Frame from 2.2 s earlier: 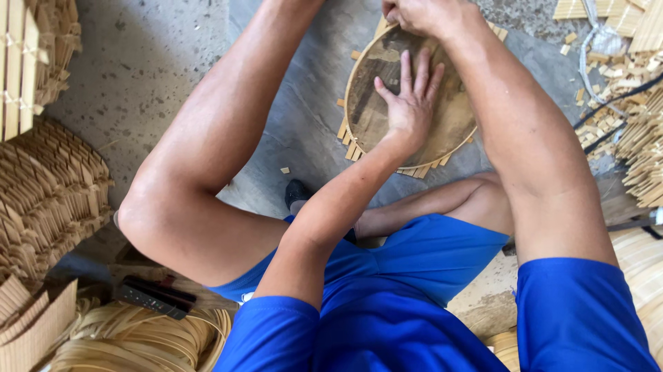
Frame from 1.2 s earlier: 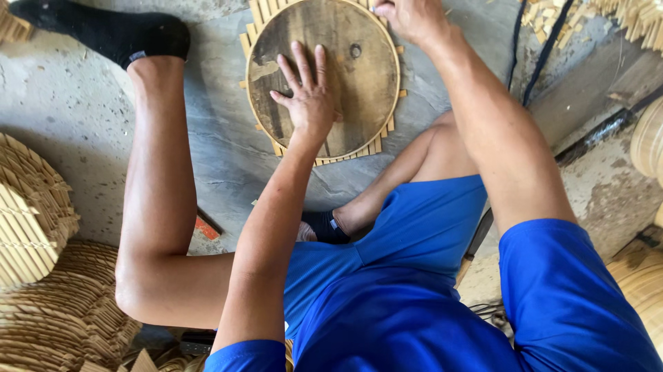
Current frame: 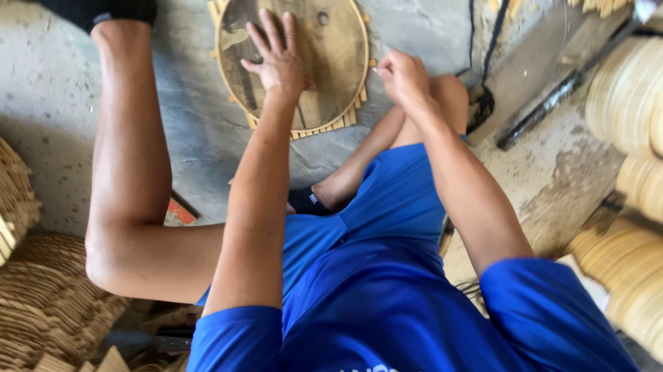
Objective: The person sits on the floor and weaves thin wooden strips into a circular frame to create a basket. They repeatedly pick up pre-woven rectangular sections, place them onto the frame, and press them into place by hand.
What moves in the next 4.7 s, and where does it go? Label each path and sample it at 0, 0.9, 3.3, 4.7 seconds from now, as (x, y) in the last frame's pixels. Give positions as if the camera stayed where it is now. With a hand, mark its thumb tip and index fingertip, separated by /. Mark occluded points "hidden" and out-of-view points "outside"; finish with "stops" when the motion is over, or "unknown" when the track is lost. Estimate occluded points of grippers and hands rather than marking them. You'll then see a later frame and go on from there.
woven bamboo slat mat: (292, 57) (292, 57) (292, 57) (326, 53)
small marking stub: (375, 69) hidden hidden (396, 34)
left hand: (312, 86)/(286, 17) (300, 58)/(285, 16) unknown
right hand: (377, 73)/(379, 70) (226, 123)/(223, 118) (392, 46)/(390, 46) (406, 34)/(401, 42)

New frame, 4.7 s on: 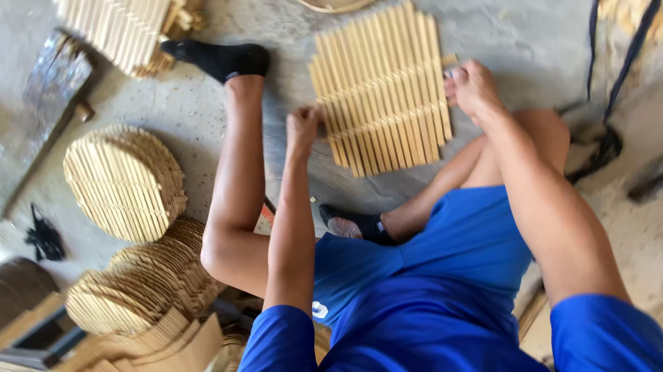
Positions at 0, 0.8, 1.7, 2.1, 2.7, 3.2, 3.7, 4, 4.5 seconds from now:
round wooden disc with bamboo rim: (337, 3) (337, 3) (337, 3) (337, 3) (337, 3) (337, 3) (337, 3) (337, 3) outside
woven bamboo slat mat: (381, 91) (143, 19) (160, 5) stops
woven bamboo slat mat: hidden hidden hidden outside outside outside (384, 98) (373, 87) (373, 87)
small marking stub: (449, 72) (415, 64) (391, 102) (387, 94) hidden hidden hidden hidden hidden
left hand: (317, 110)/(318, 112) (148, 88)/(147, 82) (168, 41)/(172, 35) outside outside (251, 0)/(255, 18) (299, 78)/(298, 81) (290, 8)/(296, 11) (273, 57)/(273, 56)
right hand: (458, 72)/(454, 79) (420, 58)/(413, 62) (395, 97)/(391, 98) (386, 100)/(382, 100) (390, 100)/(384, 104) (409, 87)/(412, 87) (439, 80)/(444, 85) (440, 81)/(445, 90) (452, 56)/(453, 71)

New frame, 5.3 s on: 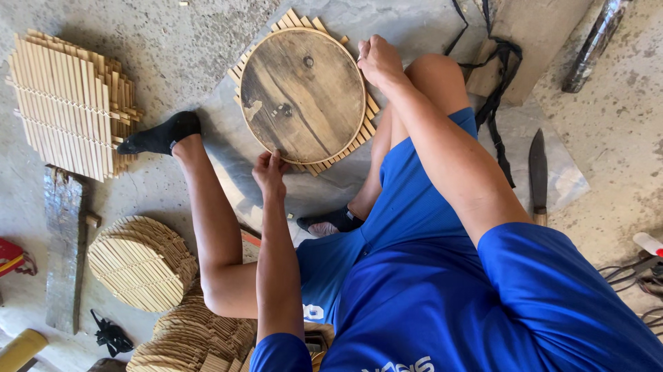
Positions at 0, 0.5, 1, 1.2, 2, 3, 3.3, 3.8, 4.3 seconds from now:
round wooden disc with bamboo rim: (302, 96) (297, 90) (298, 89) (299, 88) (291, 94) (287, 99) (284, 97) (283, 97) (279, 86)
left hand: (274, 151)/(274, 151) (257, 142)/(258, 141) (259, 143)/(258, 142) (260, 142)/(259, 140) (239, 152)/(244, 149) (236, 147)/(235, 144) (234, 145)/(233, 143) (234, 145)/(233, 142) (230, 141)/(229, 139)
right hand: (360, 52)/(370, 50) (363, 34)/(366, 44) (363, 31)/(367, 43) (364, 29)/(367, 41) (372, 40)/(373, 52) (367, 40)/(367, 52) (365, 39)/(364, 50) stops

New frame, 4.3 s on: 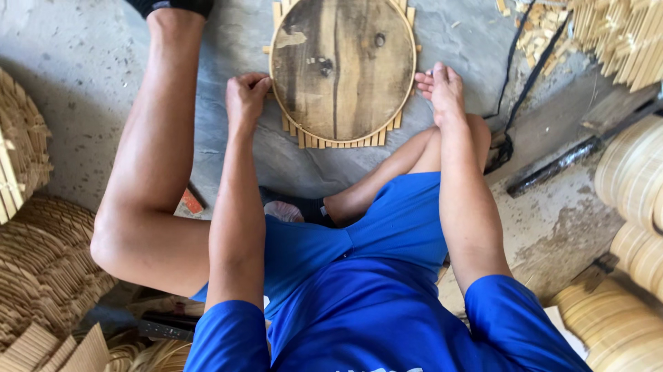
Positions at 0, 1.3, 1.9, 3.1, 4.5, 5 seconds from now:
small marking stub: (429, 73) (455, 37) hidden hidden (457, 40) (452, 55)
left hand: (269, 78)/(266, 75) (378, 99)/(362, 26) (364, 75)/(358, 45) (362, 68)/(358, 25) (393, 108)/(383, 32) (393, 106)/(383, 32)
right hand: (440, 61)/(429, 71) (462, 37)/(461, 34) (272, 34)/(273, 27) (285, 11)/(285, 7) (459, 34)/(462, 34) (456, 54)/(456, 53)

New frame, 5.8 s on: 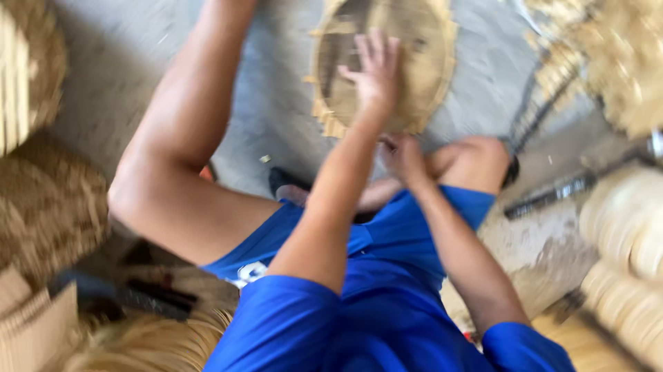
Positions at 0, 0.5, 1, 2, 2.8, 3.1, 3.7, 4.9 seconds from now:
small marking stub: hidden hidden hidden hidden hidden (381, 134) hidden (481, 89)
left hand: (384, 79)/(392, 39) (386, 76)/(390, 34) (390, 71)/(393, 29) (389, 74)/(394, 33) (389, 75)/(396, 35) (378, 78)/(378, 57) (389, 96)/(394, 33) outside
right hand: (385, 140)/(378, 134) (298, 93)/(295, 86) (308, 117)/(304, 111) (317, 127)/(313, 122) (361, 147)/(356, 141) (389, 143)/(385, 141) (484, 81)/(483, 78) (493, 71)/(486, 80)

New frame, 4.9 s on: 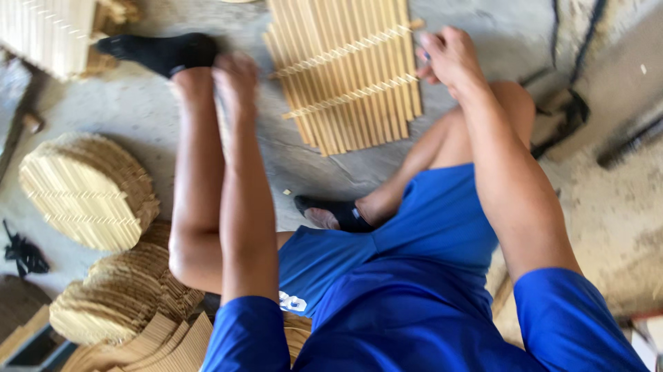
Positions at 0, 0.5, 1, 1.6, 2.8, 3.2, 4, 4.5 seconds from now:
woven bamboo slat mat: (345, 70) (277, 65) outside outside stops
small marking stub: (426, 57) (403, 56) (384, 86) (366, 87) (397, 86) (421, 62) (435, 64) (434, 56)
left hand: (241, 57)/(244, 68) (221, 101)/(230, 97) (48, 59)/(50, 52) (93, 128)/(142, 128) outside outside/(184, 335) outside outside
right hand: (425, 35)/(427, 45) (402, 39)/(399, 51) (375, 64)/(377, 75) (354, 71)/(357, 82) (398, 65)/(390, 70) (434, 35)/(425, 40) (449, 46)/(438, 52) (449, 42)/(441, 44)

